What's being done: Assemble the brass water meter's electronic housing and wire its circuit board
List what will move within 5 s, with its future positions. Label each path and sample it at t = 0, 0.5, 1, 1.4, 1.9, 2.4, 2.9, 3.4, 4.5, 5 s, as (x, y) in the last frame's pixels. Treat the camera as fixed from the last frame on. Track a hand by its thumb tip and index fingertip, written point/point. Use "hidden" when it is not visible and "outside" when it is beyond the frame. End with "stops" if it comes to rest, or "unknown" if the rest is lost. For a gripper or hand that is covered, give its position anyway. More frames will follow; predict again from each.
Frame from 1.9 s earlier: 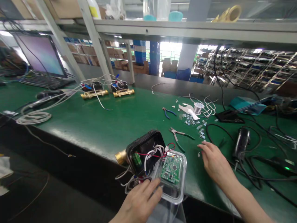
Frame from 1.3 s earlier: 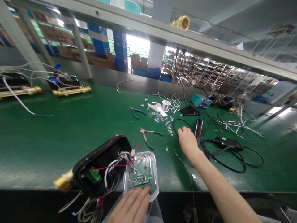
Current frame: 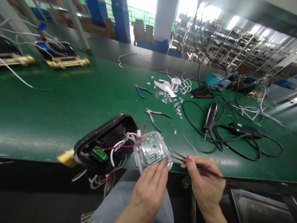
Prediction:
black tweezers: (197, 166) (193, 178) (195, 182) (182, 181) (187, 173) (174, 164) (174, 164) (173, 160) (190, 160) (185, 158)
right hand: (189, 159)/(190, 163) (184, 170)/(184, 172) (187, 176)/(182, 171) (180, 187)/(174, 175) (186, 175)/(178, 171) (184, 191)/(172, 182) (188, 194)/(172, 180) (187, 181)/(171, 170) (184, 162)/(175, 155) (183, 160)/(183, 168)

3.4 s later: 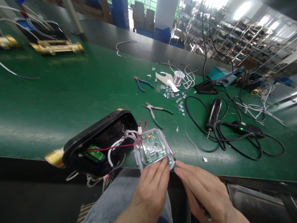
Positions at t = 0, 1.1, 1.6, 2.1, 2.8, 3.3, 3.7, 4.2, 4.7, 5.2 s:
clear plastic cover with green circuit board: (154, 150) (154, 151) (154, 150) (153, 150) (153, 150) (154, 150) (153, 150) (148, 153) (145, 158) (149, 156)
black tweezers: (175, 161) (195, 163) (188, 160) (182, 155) (187, 153) (180, 153) (185, 154) (182, 171) (177, 173) (177, 176)
left hand: (165, 177)/(171, 168) (163, 176)/(171, 168) (165, 177)/(171, 168) (163, 176)/(170, 168) (163, 173)/(170, 167) (162, 175)/(169, 167) (164, 175)/(170, 167) (150, 186)/(159, 176) (142, 192)/(153, 185) (147, 188)/(156, 184)
right hand: (191, 185)/(175, 173) (189, 165)/(179, 156) (188, 163)/(188, 171) (193, 161)/(194, 164) (190, 156)/(196, 168) (184, 164)/(190, 170) (188, 157)/(193, 168) (185, 176)/(184, 187) (182, 179)/(175, 183) (180, 182)/(171, 190)

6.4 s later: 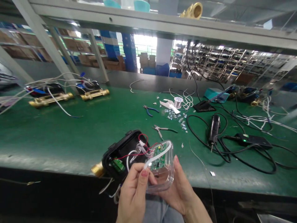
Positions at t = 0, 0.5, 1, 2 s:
clear plastic cover with green circuit board: (159, 167) (163, 168) (161, 176) (162, 175)
white rubber gasket: (158, 155) (155, 151) (167, 158) (150, 140)
left hand: (146, 170)/(150, 181) (135, 160)/(136, 169) (160, 165)/(157, 183) (136, 130)/(133, 140)
right hand: (173, 156)/(150, 165) (172, 167)/(155, 167) (168, 168)/(152, 164) (168, 167)/(154, 148)

